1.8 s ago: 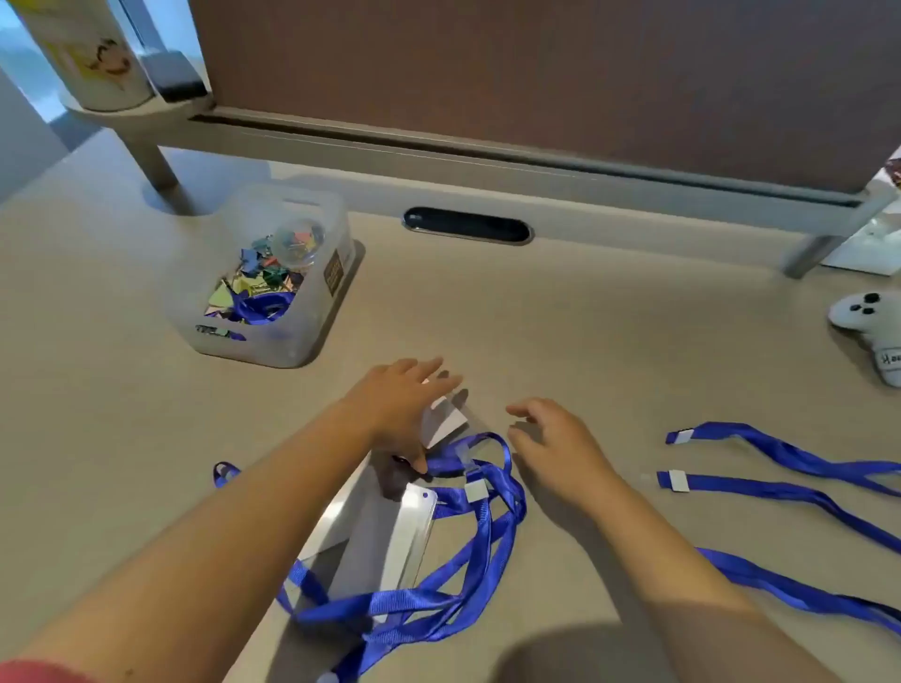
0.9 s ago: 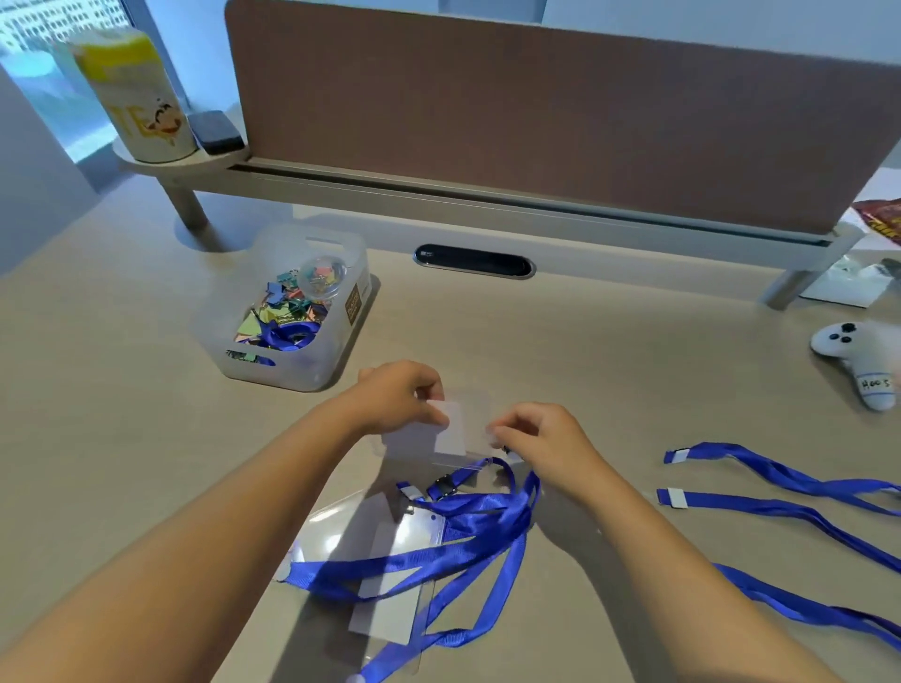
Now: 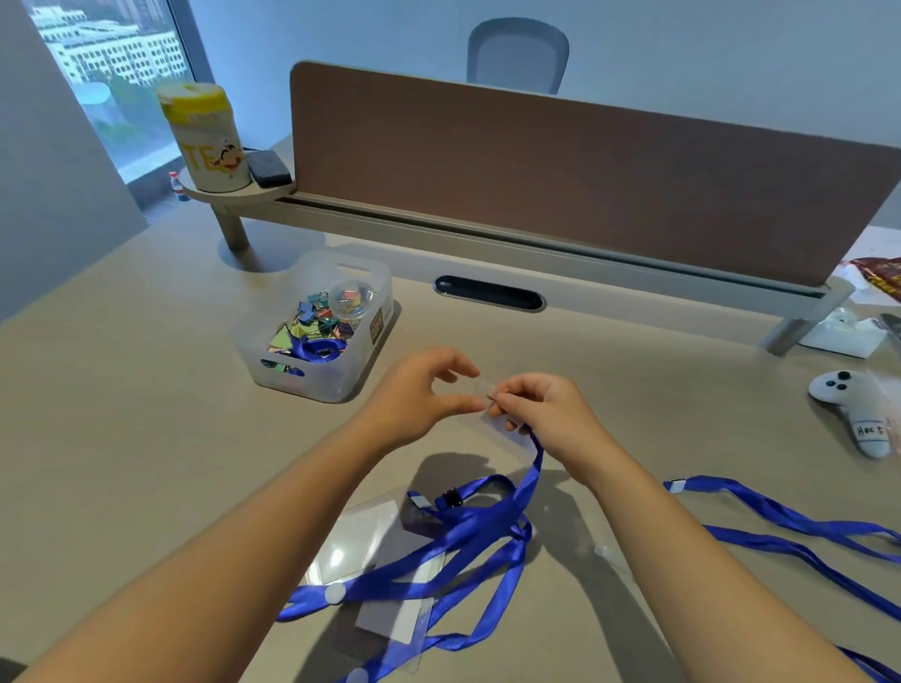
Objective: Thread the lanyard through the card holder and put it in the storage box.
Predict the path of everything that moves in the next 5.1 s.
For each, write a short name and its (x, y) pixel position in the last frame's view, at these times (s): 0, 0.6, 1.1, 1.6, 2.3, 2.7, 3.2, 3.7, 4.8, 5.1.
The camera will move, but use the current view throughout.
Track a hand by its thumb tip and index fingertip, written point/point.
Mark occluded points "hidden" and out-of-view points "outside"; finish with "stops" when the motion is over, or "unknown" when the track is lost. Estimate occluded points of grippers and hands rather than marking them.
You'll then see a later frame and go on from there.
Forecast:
clear card holder with white card: (496, 413) (472, 437) (466, 427) (486, 342) (524, 238) (509, 335) (509, 368) (458, 346) (229, 270) (296, 253)
blue lanyard with white clasp: (465, 542) (463, 542) (446, 529) (489, 467) (588, 377) (573, 422) (569, 417) (542, 399) (314, 339) (323, 332)
left hand: (484, 398)/(478, 367) (486, 385)/(475, 375) (483, 336)/(478, 349) (480, 311)/(486, 304) (516, 242)/(510, 246) (494, 333)/(503, 315) (493, 364)/(501, 349) (440, 337)/(452, 319) (204, 256)/(211, 240) (272, 247)/(282, 229)
right hand: (492, 391)/(485, 398) (488, 379)/(468, 384) (494, 352)/(477, 357) (510, 293)/(501, 304) (560, 228)/(554, 237) (574, 359)/(559, 331) (572, 444)/(578, 441) (526, 394)/(519, 383) (301, 304)/(313, 283) (343, 275)/(354, 257)

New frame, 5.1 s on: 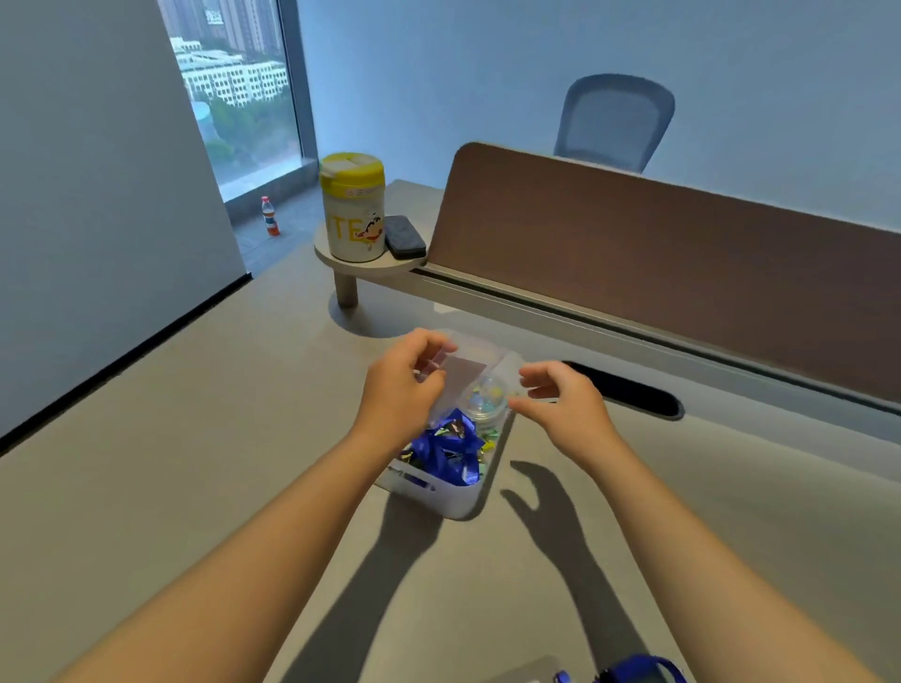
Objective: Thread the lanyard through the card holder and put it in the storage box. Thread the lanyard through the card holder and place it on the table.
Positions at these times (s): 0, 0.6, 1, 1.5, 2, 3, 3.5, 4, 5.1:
clear card holder with white card: (463, 369) (879, 670) outside outside outside outside outside outside outside
left hand: (438, 360)/(451, 340) (857, 641)/(875, 624) (817, 680)/(840, 670) (842, 678)/(867, 668) outside outside outside outside outside
right hand: (507, 394)/(514, 368) outside outside outside outside outside outside outside outside

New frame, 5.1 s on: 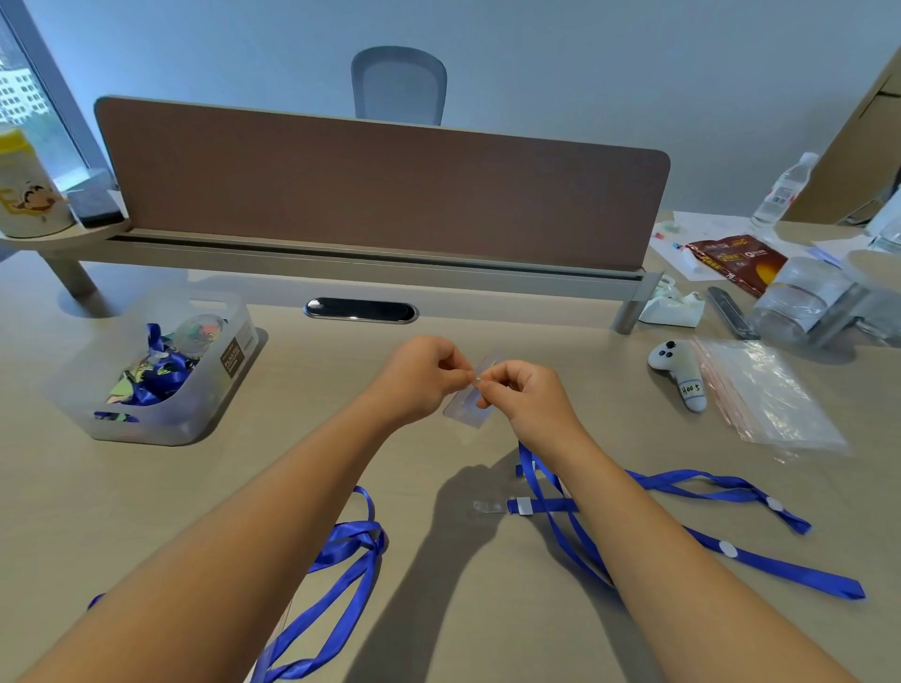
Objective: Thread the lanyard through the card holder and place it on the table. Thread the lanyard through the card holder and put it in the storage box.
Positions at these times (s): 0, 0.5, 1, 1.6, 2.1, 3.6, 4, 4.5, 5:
clear card holder with white card: (472, 403) (491, 404) (449, 360) (439, 313) (387, 274) (362, 358) (359, 367) stops
blue lanyard with black buckle: (563, 524) (557, 514) (540, 543) (538, 477) (520, 338) (528, 354) (528, 361) stops
left hand: (473, 367)/(471, 373) (485, 365)/(484, 378) (447, 377)/(446, 379) (441, 323)/(413, 280) (398, 284)/(367, 257) (375, 357)/(346, 351) (360, 369)/(341, 359) (260, 513)/(249, 484) (255, 542)/(246, 504)
right hand: (476, 376)/(469, 390) (488, 367)/(482, 379) (493, 368)/(478, 376) (506, 360)/(488, 358) (467, 331)/(493, 299) (491, 370)/(486, 368) (452, 366)/(455, 356) (349, 468)/(351, 451) (302, 512)/(305, 521)

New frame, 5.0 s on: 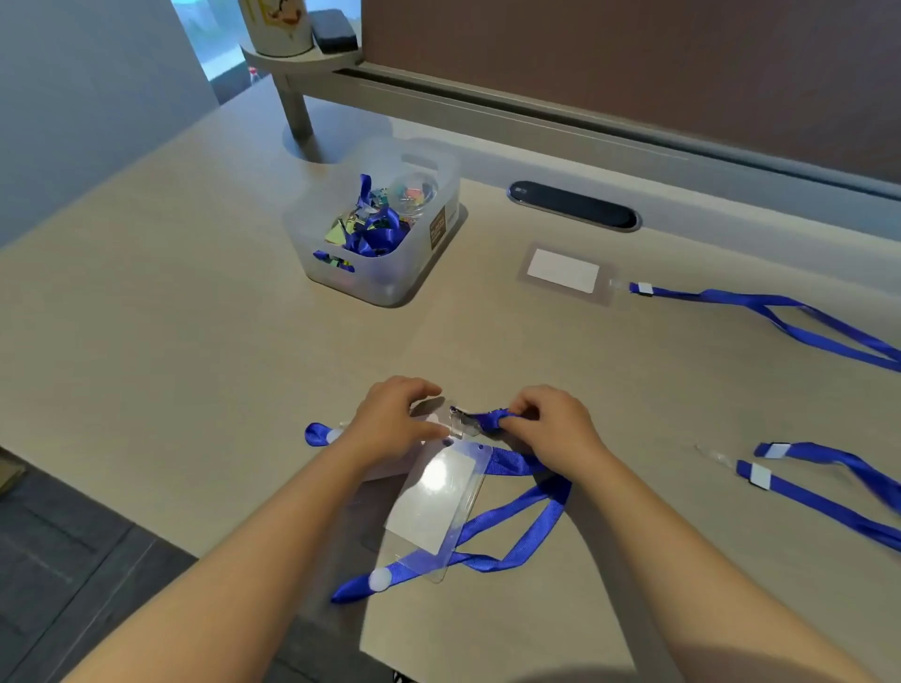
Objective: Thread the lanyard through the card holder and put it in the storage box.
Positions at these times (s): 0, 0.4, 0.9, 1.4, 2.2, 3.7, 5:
clear card holder with white card: (436, 500) (484, 440) (487, 387) (482, 337) (458, 293) (536, 283) (588, 131)
blue lanyard with black buckle: (514, 521) (532, 492) (571, 459) (578, 469) (568, 457) (562, 432) (633, 388)
left hand: (448, 425)/(439, 385) (460, 406)/(455, 386) (504, 324)/(513, 333) (530, 283)/(542, 285) (522, 239)/(534, 218) (558, 215)/(550, 226) (565, 168)/(558, 169)
right hand: (498, 413)/(507, 424) (542, 357)/(542, 361) (608, 320)/(596, 316) (561, 313)/(560, 334) (540, 288)/(525, 293) (557, 221)/(541, 237) (608, 196)/(603, 222)

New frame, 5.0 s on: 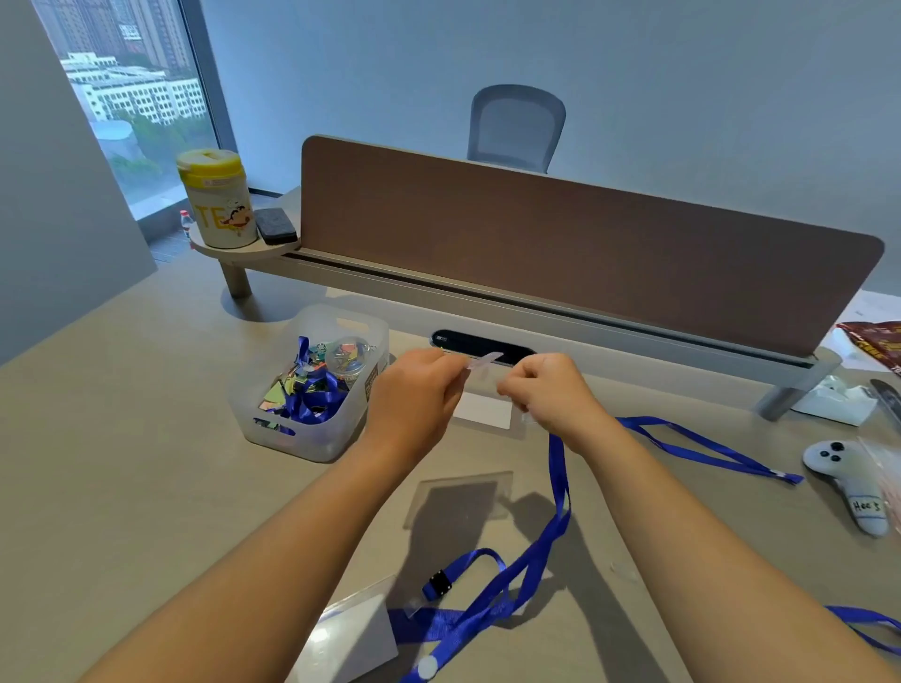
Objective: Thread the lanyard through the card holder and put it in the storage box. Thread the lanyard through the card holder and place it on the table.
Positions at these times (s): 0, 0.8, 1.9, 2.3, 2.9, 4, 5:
clear card holder with white card: (479, 362) (479, 524) (273, 309) (248, 302) (413, 344) (599, 506) (598, 513)
blue lanyard with black buckle: (535, 556) (490, 587) (359, 353) (311, 384) stops
blue lanyard with white clasp: (798, 643) (798, 643) (798, 643) (798, 643) (798, 643) (838, 669) outside
left hand: (468, 370)/(464, 367) (464, 515)/(465, 515) (249, 310)/(264, 300) (224, 306)/(237, 293) (387, 343)/(394, 346) (595, 481)/(594, 477) (593, 484)/(598, 480)
right hand: (503, 383)/(502, 403) (527, 624)/(518, 567) (342, 325)/(340, 327) (294, 350)/(297, 348) (454, 372)/(462, 361) (633, 571)/(633, 579) (635, 547)/(635, 549)

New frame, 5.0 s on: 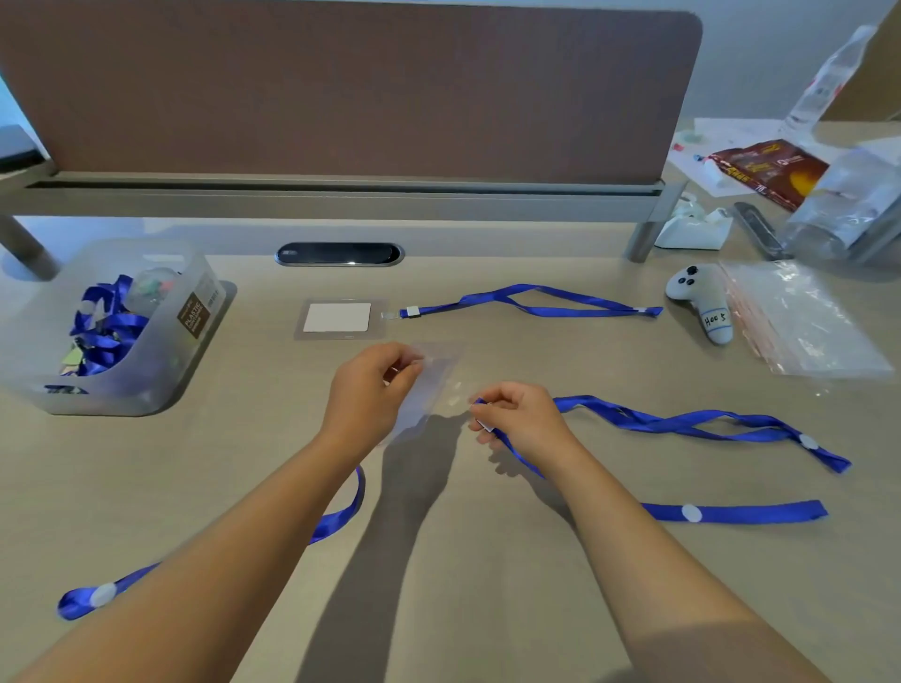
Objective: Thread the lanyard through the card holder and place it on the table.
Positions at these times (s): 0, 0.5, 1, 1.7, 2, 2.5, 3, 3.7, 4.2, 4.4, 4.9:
clear card holder with white card: (425, 386) (430, 389) (426, 395) (398, 391) (395, 388) (400, 384) (391, 390) (397, 383) (377, 332) (397, 323) (376, 303)
blue lanyard with white clasp: (662, 511) (682, 531) (546, 501) (497, 498) (494, 492) (486, 465) (478, 461) (456, 458) (467, 475) (475, 478) (465, 470)
left hand: (412, 358)/(423, 353) (414, 361)/(422, 352) (413, 365)/(423, 343) (388, 362)/(414, 332) (406, 344)/(413, 344) (395, 333)/(397, 343) (389, 323)/(385, 342) (380, 317)/(380, 337) (388, 331)/(372, 347) (387, 347)/(374, 349) (366, 316)/(351, 290)
right hand: (473, 410)/(467, 411) (462, 365)/(463, 384) (450, 353)/(452, 373) (417, 344)/(418, 366) (411, 344)/(399, 361) (401, 348)/(393, 351) (397, 338)/(385, 347) (383, 326)/(378, 339) (417, 294)/(393, 297) (443, 298)/(422, 299) (435, 313)/(423, 316)

